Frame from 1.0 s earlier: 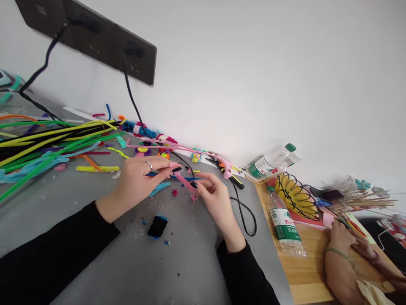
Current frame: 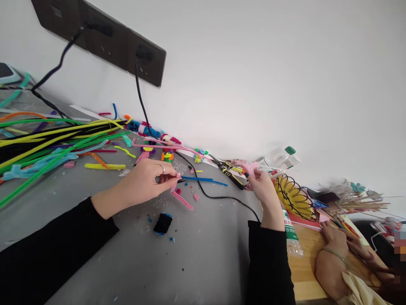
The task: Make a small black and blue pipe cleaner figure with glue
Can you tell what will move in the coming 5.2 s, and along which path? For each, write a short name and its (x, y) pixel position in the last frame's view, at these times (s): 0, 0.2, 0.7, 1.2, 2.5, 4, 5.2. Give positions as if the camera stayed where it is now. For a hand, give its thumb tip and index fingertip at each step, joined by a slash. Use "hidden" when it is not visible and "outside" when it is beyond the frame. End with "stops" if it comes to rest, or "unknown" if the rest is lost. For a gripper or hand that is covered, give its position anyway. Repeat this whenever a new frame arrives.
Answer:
pink hot glue gun: (235, 165) (240, 163) (212, 180) (203, 184) (202, 185) (203, 185) (205, 185)
left hand: (178, 176)/(175, 185) (178, 178)/(172, 188) (175, 172)/(168, 183) stops

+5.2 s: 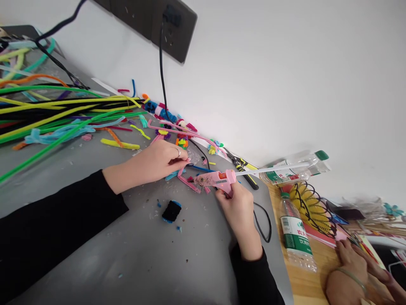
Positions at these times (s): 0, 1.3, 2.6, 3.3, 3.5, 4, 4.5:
pink hot glue gun: (219, 179) (221, 179) (223, 180) (225, 182) (226, 183) stops
right hand: (225, 189)/(220, 181) (227, 190)/(222, 183) (228, 190)/(224, 186) (230, 191)/(227, 193) (231, 192)/(228, 194) (231, 191)/(228, 193) (233, 194)/(228, 190)

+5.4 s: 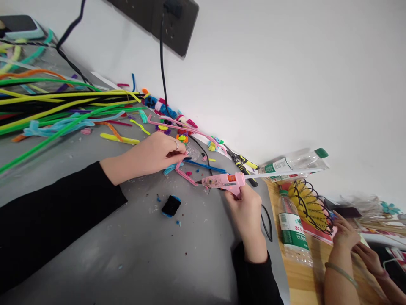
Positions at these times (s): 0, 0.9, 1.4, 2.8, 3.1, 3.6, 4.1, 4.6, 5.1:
pink hot glue gun: (228, 181) (242, 181) (249, 170) hidden (236, 167) stops
left hand: (185, 155)/(179, 163) (185, 154)/(178, 164) (186, 154)/(180, 165) (189, 157)/(184, 165) (189, 162)/(185, 172) (185, 165)/(187, 171) (175, 162)/(175, 168) (175, 163)/(174, 168) (176, 161)/(168, 160)
right hand: (232, 190)/(227, 189) (240, 189)/(248, 199) (239, 175)/(250, 176) (222, 165)/(218, 162) (196, 167)/(190, 168) (198, 170)/(192, 176) (200, 179)/(193, 184) (199, 180)/(190, 187) (199, 181)/(189, 188)

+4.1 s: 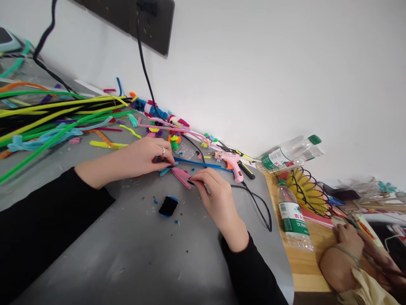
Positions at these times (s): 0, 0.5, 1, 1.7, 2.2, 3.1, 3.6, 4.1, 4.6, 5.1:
left hand: (170, 162)/(171, 168) (170, 164)/(169, 169) (171, 162)/(163, 161) (172, 164)/(164, 166) (173, 165)/(166, 166) (172, 164)/(163, 165) (174, 166)/(165, 166) stops

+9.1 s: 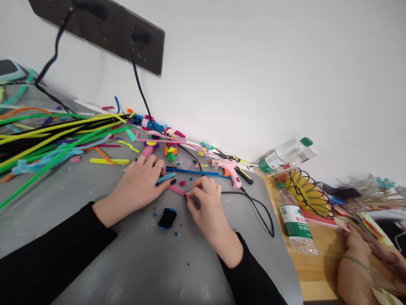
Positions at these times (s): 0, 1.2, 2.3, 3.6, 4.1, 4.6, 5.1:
right hand: (193, 194)/(188, 200) (193, 195)/(187, 200) (194, 192)/(187, 191) (194, 208)/(179, 197) (195, 208)/(181, 197) (198, 205)/(183, 195) (199, 203)/(184, 196)

